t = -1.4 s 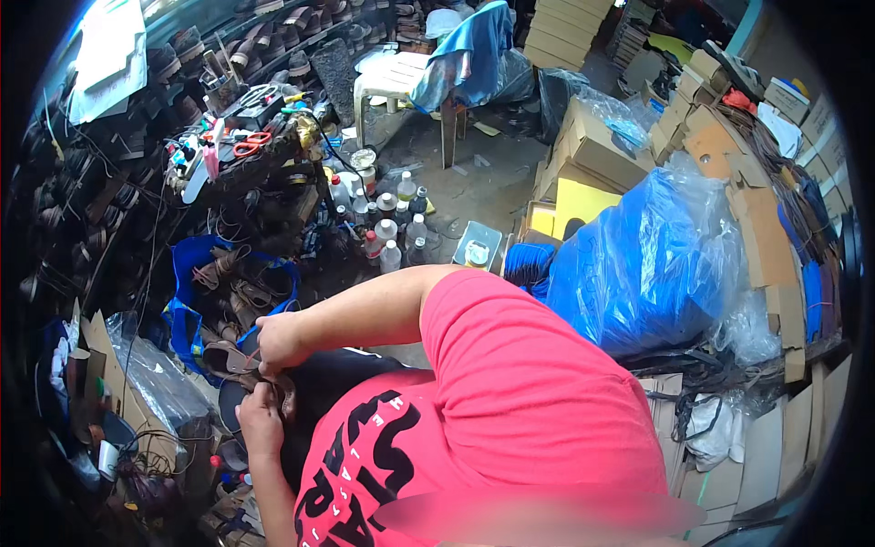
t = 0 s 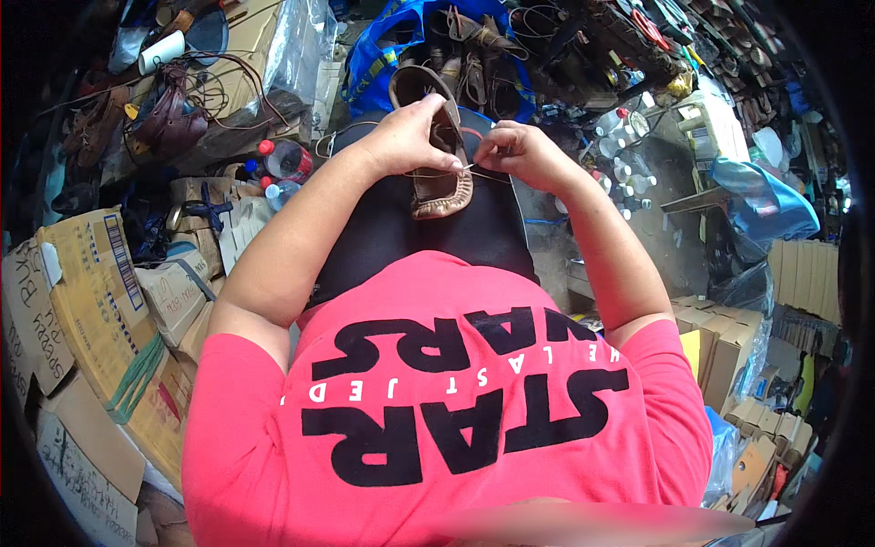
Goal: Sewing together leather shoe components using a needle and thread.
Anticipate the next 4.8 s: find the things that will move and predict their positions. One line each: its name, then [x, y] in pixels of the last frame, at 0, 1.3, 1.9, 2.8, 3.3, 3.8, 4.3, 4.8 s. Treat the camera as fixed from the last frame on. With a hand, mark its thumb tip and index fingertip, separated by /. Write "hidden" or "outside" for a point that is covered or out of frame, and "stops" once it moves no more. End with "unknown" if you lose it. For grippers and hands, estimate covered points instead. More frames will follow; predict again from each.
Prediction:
tan sewing thread with needles: [473, 165] [452, 162] [459, 168] [511, 168] [488, 189] [478, 175] stops
left hand: [456, 164]/[448, 115] [438, 176]/[447, 165] [371, 174]/[350, 179] [441, 218]/[436, 179] [435, 223]/[425, 203] [455, 152]/[450, 112] [451, 161]/[462, 149] [456, 159]/[464, 149]
right hand: [490, 164]/[481, 159] [471, 186]/[467, 182] [596, 150]/[572, 137] [567, 136]/[568, 119] [510, 188]/[522, 190] [497, 180]/[484, 168] [497, 175]/[486, 165] [499, 170]/[491, 164]

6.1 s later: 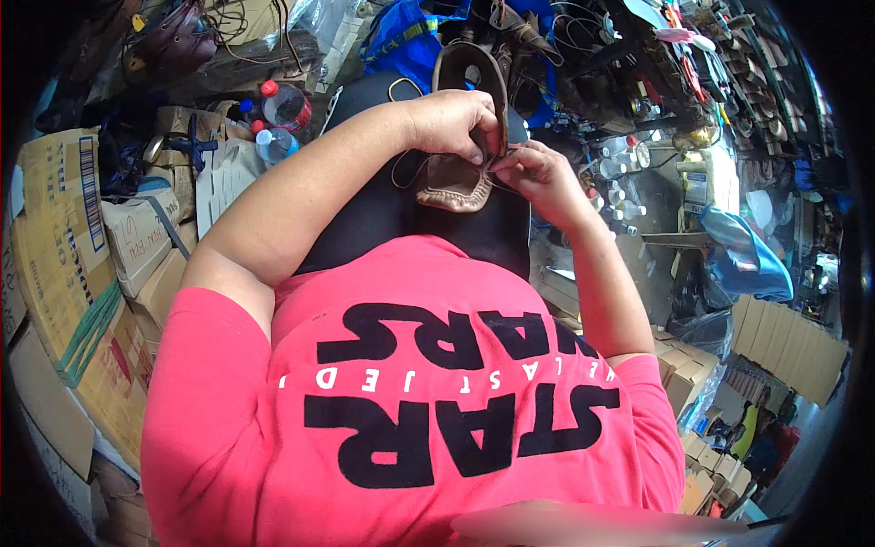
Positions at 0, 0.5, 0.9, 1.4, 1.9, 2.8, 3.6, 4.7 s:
tan sewing thread with needles: [492, 172] [434, 124] [467, 154] [474, 162] [475, 163] [477, 165] [484, 171] [476, 160]
left hand: [471, 162]/[485, 150] [358, 74]/[393, 64] [440, 166]/[445, 159] [439, 159]/[449, 154] [441, 158]/[451, 154] [446, 170]/[454, 157] [431, 170]/[430, 167] [339, 162]/[343, 156]
right hand: [502, 176]/[497, 168] [506, 186]/[494, 167] [508, 189]/[492, 169] [511, 170]/[492, 161] [509, 172]/[491, 162] [498, 176]/[486, 155] [499, 176]/[505, 175] [571, 166]/[570, 168]

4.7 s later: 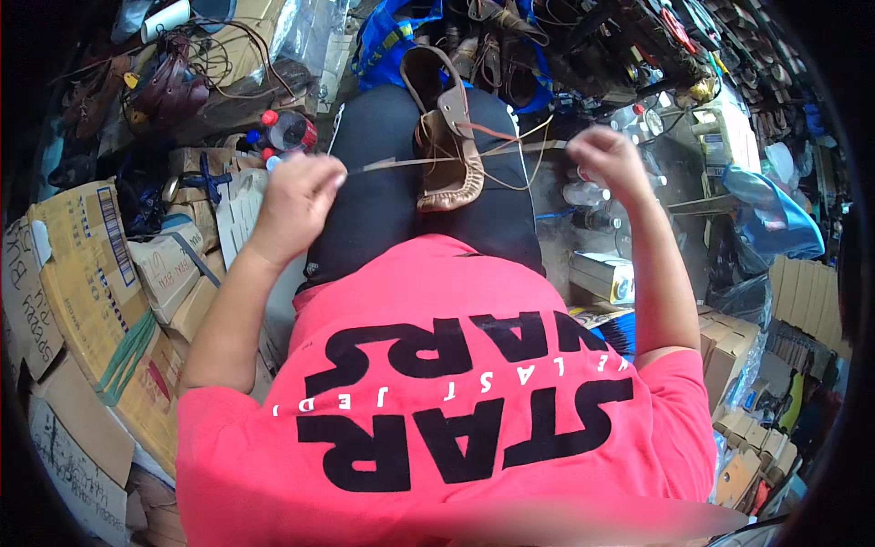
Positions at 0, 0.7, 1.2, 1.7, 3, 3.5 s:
left hand: [335, 179]/[338, 173] [304, 148]/[299, 118] [469, 157]/[472, 135] [458, 161]/[474, 154] [456, 149]/[455, 117] [389, 91]/[401, 110]
right hand: [569, 144]/[569, 147] [584, 178]/[579, 165] [498, 157]/[492, 153] [498, 166]/[487, 158] [488, 162]/[492, 159] [543, 164]/[541, 163]

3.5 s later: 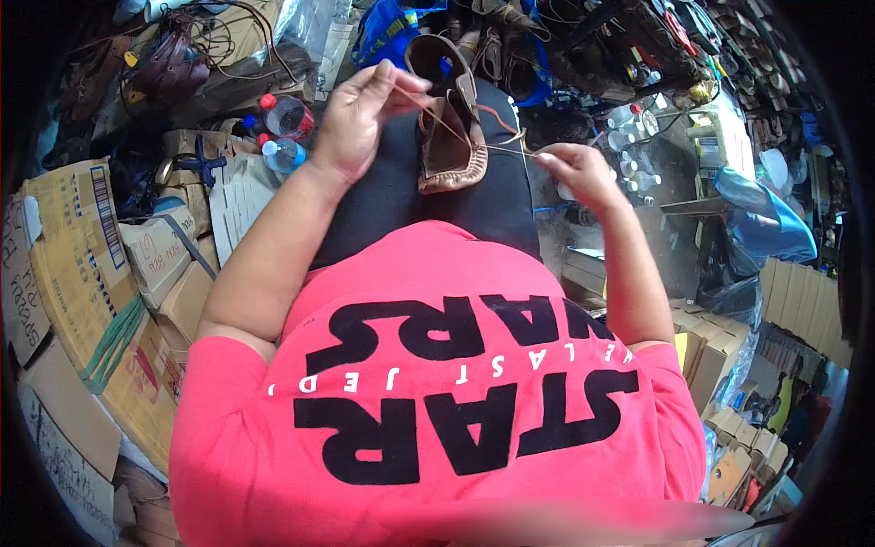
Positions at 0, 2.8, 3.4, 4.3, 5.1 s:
tan sewing thread with needles: [468, 141] [448, 139] [498, 152] [482, 142] [479, 142]
left hand: [396, 74]/[406, 94] [283, 25]/outside [473, 126]/[461, 80] [464, 121]/[476, 112] [461, 136]/[472, 122]
right hand: [544, 155]/[541, 154] [620, 135]/[611, 101] [519, 162]/[517, 154] [520, 148]/[505, 139] [501, 146]/[487, 136]

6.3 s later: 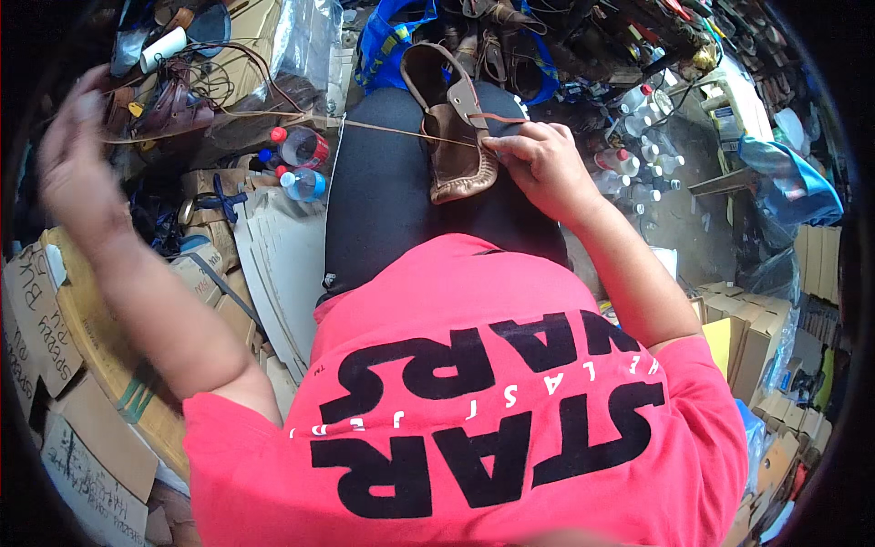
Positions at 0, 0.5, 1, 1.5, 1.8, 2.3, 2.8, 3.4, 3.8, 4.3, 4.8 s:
tan sewing thread with needles: [335, 122] [468, 145] [475, 144] [483, 139] [485, 141] [484, 157] [505, 134] [481, 147] [477, 143] [490, 148] [493, 146]
right hand: [509, 159]/[490, 145] [518, 152]/[496, 141] [511, 137]/[495, 137] [513, 143]/[491, 140] [505, 149]/[489, 136] [493, 156]/[500, 149] [545, 115]/[551, 108] [546, 144]/[539, 138] [519, 133]/[515, 139] [534, 153]/[525, 145] [510, 145]/[502, 139]

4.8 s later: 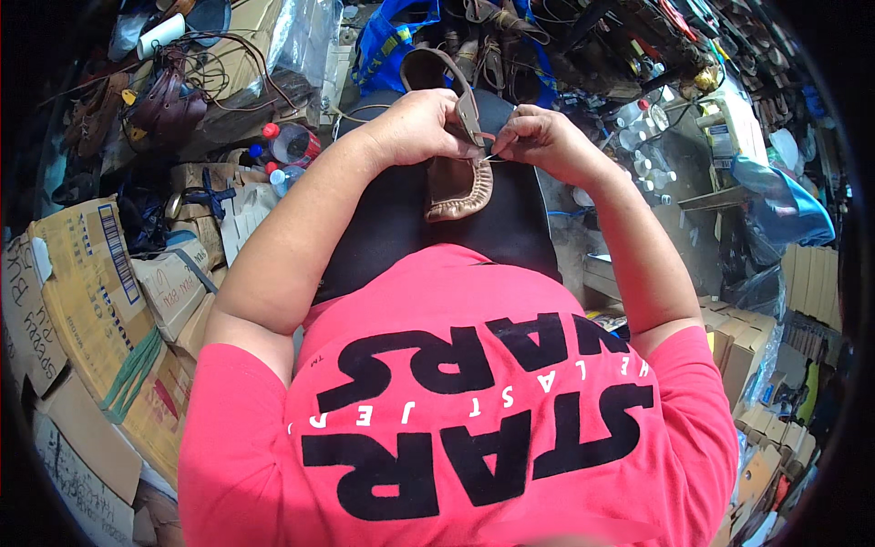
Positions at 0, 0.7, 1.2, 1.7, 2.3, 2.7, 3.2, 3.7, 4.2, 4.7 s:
tan sewing thread with needles: [488, 156] [482, 158] [472, 153] [472, 153] [466, 153] [482, 149] [520, 166] [477, 159] [496, 161] [496, 163]
left hand: [475, 156]/[469, 134] [459, 165]/[478, 157] [457, 148]/[460, 126] [400, 190]/[404, 173] [326, 66]/[323, 114] [328, 114]/[333, 95] [474, 148]/[456, 121] [472, 150]/[462, 128] [456, 164]/[474, 135] [469, 157]/[471, 139]
right hand: [505, 155]/[498, 149] [509, 171]/[492, 167] [491, 162]/[488, 156] [599, 139]/[576, 125] [530, 171]/[550, 180] [614, 138]/[612, 121] [581, 150]/[582, 137] [490, 175]/[497, 165] [518, 172]/[513, 164] [519, 170]/[511, 163]

